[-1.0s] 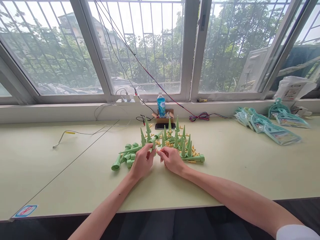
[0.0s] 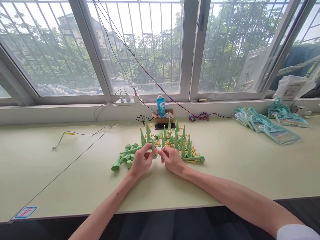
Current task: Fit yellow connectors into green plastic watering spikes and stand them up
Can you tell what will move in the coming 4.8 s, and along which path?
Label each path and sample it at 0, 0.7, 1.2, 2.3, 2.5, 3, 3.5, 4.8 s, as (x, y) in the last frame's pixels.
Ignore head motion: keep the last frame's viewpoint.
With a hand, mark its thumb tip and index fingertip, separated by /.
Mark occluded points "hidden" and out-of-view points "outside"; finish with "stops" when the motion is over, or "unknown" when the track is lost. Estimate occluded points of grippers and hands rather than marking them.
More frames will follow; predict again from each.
green plastic watering spike: (154, 147) (153, 147) (153, 151) (153, 152) (153, 152) (154, 153) (154, 152) (158, 159)
left hand: (157, 150)/(156, 150) (157, 151)/(156, 150) (160, 155)/(159, 154) (158, 154)/(158, 156) (158, 154)/(158, 156) (158, 153)/(158, 155) (158, 153)/(158, 156) (161, 158)/(164, 156)

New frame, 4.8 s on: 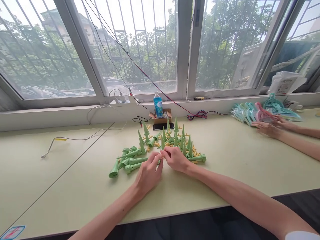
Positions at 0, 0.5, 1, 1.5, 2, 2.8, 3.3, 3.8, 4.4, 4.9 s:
green plastic watering spike: (158, 162) (161, 163) (158, 157) (155, 154) (151, 147) (153, 143) (154, 144) (131, 129) (138, 129) (139, 129)
small yellow connector: (162, 155) (164, 159) (163, 153) (162, 151) (156, 149) (157, 147) (147, 140) (136, 132) (138, 132) (139, 133)
left hand: (161, 160)/(165, 158) (163, 163)/(168, 158) (161, 157)/(164, 156) (160, 155)/(161, 153) (155, 151)/(155, 150) (156, 146)/(154, 149) (157, 149)/(156, 151) (134, 129)/(133, 133) (141, 128)/(139, 132) (140, 130)/(137, 130)
right hand: (162, 151)/(168, 158) (163, 151)/(170, 158) (165, 146)/(170, 156) (165, 147)/(170, 156) (160, 158)/(167, 163) (161, 159)/(168, 164) stops

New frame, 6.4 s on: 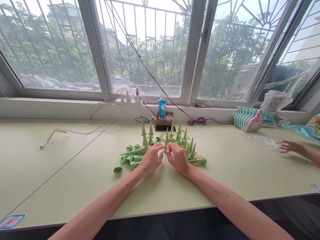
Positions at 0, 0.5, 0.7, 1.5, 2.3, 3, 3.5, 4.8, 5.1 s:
green plastic watering spike: (166, 141) hidden hidden hidden hidden hidden (170, 149) (162, 144) (162, 144)
left hand: (163, 152)/(168, 148) (166, 154)/(170, 145) (164, 151)/(168, 143) (164, 147)/(165, 134) (164, 148)/(165, 135) (165, 150)/(165, 138) (166, 147)/(167, 146) (165, 153)/(163, 152) (165, 154)/(163, 153)
right hand: (169, 147)/(169, 151) (174, 146)/(175, 132) (174, 147)/(177, 132) (172, 148)/(174, 136) (172, 147)/(173, 135) (172, 148)/(172, 136) (175, 145)/(168, 138) (173, 151)/(170, 142) (175, 152)/(171, 141)

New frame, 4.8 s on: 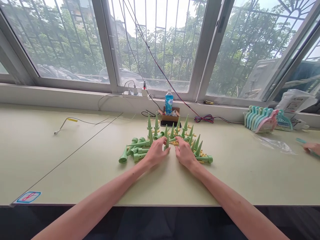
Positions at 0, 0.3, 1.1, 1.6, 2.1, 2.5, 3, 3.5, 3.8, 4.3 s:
left hand: (169, 148)/(167, 146) (169, 148)/(167, 147) (169, 148)/(168, 147) (168, 147)/(165, 137) (168, 149)/(163, 150) (171, 161)/(167, 163) (170, 154)/(165, 157) (168, 145)/(167, 146) (166, 145)/(165, 147) (166, 144)/(165, 147)
right hand: (178, 147)/(174, 137) (179, 147)/(175, 137) (179, 147)/(177, 136) (178, 148)/(175, 137) (176, 148)/(174, 138) (175, 148)/(174, 138) (175, 148)/(172, 140) (172, 150)/(168, 149) (171, 150)/(168, 151) (172, 149)/(168, 148)

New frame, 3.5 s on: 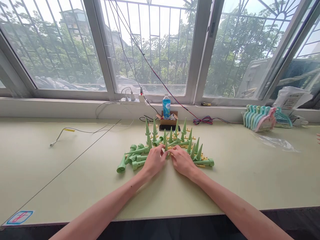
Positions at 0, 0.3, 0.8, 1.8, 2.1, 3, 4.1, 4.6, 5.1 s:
small yellow connector: hidden hidden (168, 153) (168, 149) (168, 151) (168, 150) (169, 149) (170, 151) (171, 147)
left hand: (168, 150)/(167, 151) (166, 150)/(165, 153) (166, 150)/(164, 153) (164, 149)/(164, 153) (165, 149)/(164, 153) (165, 151)/(163, 154) (166, 148)/(163, 152) (168, 150)/(165, 153) (166, 143)/(165, 145)
right hand: (172, 155)/(168, 154) (172, 155)/(168, 156) (173, 154)/(168, 153) (170, 152)/(166, 150) (170, 153)/(165, 150) (170, 153)/(166, 150) (169, 151)/(168, 150) (170, 151)/(170, 151) (172, 147)/(172, 149)

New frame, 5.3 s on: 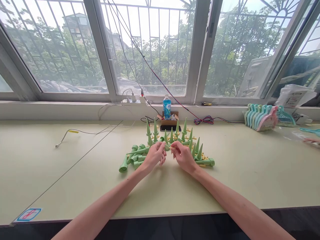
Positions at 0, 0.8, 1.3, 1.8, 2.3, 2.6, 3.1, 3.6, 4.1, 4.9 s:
green plastic watering spike: (166, 145) (169, 152) (169, 153) (169, 147) (169, 145) (168, 146) (169, 149) (170, 146) stops
left hand: (167, 143)/(166, 148) (171, 148)/(168, 146) (170, 150)/(169, 146) (169, 149)/(171, 149) (165, 142)/(164, 145) (164, 139)/(166, 157) (169, 143)/(169, 155) (171, 147)/(171, 151) (172, 150)/(173, 150) (168, 141)/(168, 149)

